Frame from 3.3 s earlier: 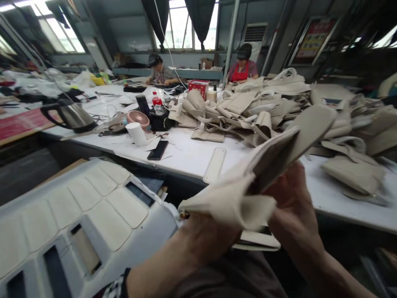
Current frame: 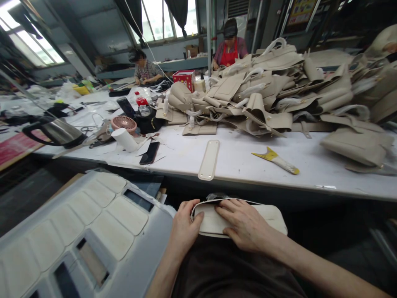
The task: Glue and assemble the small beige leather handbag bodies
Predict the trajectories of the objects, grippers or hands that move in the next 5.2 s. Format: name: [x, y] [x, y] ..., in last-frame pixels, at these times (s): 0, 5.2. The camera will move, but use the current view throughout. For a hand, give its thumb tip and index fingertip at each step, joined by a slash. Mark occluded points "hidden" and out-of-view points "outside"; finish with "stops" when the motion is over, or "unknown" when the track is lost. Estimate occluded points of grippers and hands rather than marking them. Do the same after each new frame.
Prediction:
beige bag insert with oval base panel: [237, 221] [228, 218]
beige leather handbag body: [236, 232] [254, 212]
left hand: [200, 212]/[201, 202] [279, 221]/[278, 224]
right hand: [226, 229]/[216, 213] [268, 205]/[262, 214]

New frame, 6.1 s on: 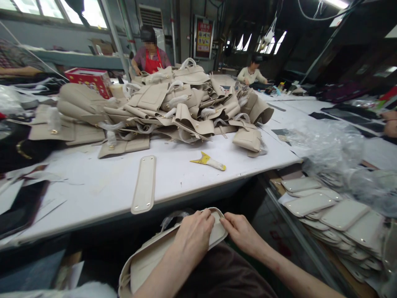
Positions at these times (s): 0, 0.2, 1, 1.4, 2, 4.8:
beige bag insert with oval base panel: [169, 252] [170, 253] [187, 243] [187, 244] [184, 251] [176, 251]
beige leather handbag body: [167, 252] [165, 250] [190, 252] [191, 252] [188, 263] [177, 255]
left hand: [208, 226]/[212, 227] [211, 218]/[216, 215] [212, 210]/[217, 212] [213, 212]/[218, 213] [209, 216]/[215, 213] [118, 278]/[135, 259]
right hand: [220, 219]/[228, 231] [218, 226]/[220, 229] [218, 216]/[219, 228] [221, 210]/[220, 226] [212, 213]/[214, 229] [134, 293]/[118, 292]

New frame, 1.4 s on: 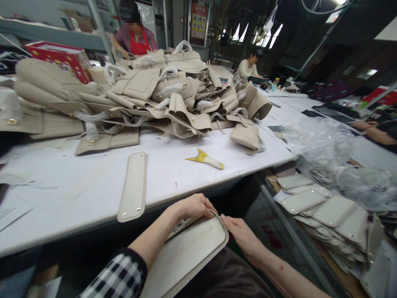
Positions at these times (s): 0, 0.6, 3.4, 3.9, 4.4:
beige bag insert with oval base panel: [185, 255] [181, 263] [173, 270] [179, 264] [185, 258]
beige leather handbag body: [189, 265] [186, 277] [174, 274] [179, 269] [185, 263]
left hand: [212, 217]/[217, 217] [208, 222]/[215, 217] outside/[122, 278] outside/[126, 271] outside/[133, 284]
right hand: [221, 215]/[220, 232] [213, 219]/[213, 235] outside outside outside

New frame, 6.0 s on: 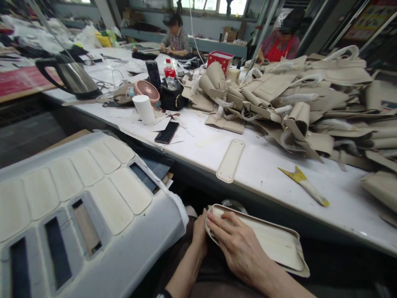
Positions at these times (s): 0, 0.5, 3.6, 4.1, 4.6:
beige bag insert with oval base panel: [261, 238] [271, 242] [252, 240] [254, 244] [256, 243]
beige leather handbag body: [259, 243] [269, 246] [252, 253] [253, 256] [257, 255]
right hand: [219, 235]/[205, 222] [244, 242]/[233, 234] [238, 200]/[233, 210] [223, 202]/[216, 212] [226, 212]/[214, 207]

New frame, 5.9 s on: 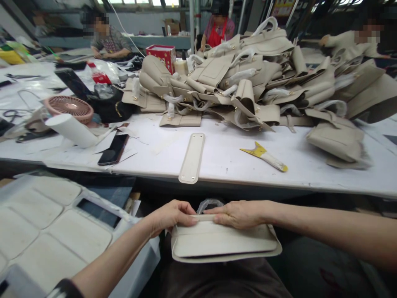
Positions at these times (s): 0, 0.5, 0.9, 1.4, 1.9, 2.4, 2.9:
beige bag insert with oval base panel: [225, 238] [228, 233] [227, 239] [227, 236] [223, 234] [235, 245] [229, 238]
beige leather handbag body: [225, 255] [226, 247] [228, 248] [228, 245] [224, 244] [236, 257] [228, 250]
left hand: [198, 222]/[195, 220] [249, 263]/[241, 251] [255, 251]/[253, 258] [252, 246]/[248, 253] [252, 246]/[249, 255] [253, 248]/[251, 258] [252, 249]/[252, 254]
right hand: [215, 220]/[206, 213] [270, 226]/[260, 231] unknown

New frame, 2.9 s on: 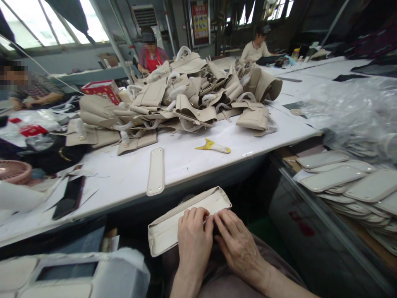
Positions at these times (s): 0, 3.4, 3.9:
beige bag insert with oval base panel: [188, 217] [190, 211] [198, 199]
beige leather handbag body: [189, 225] [196, 222] [201, 209]
yellow scraper tool: [213, 147] [231, 188] hidden
left hand: [208, 216]/[210, 220] [185, 179]/[190, 180] [235, 172]/[236, 202]
right hand: [222, 235]/[215, 217] [224, 190]/[223, 193] unknown

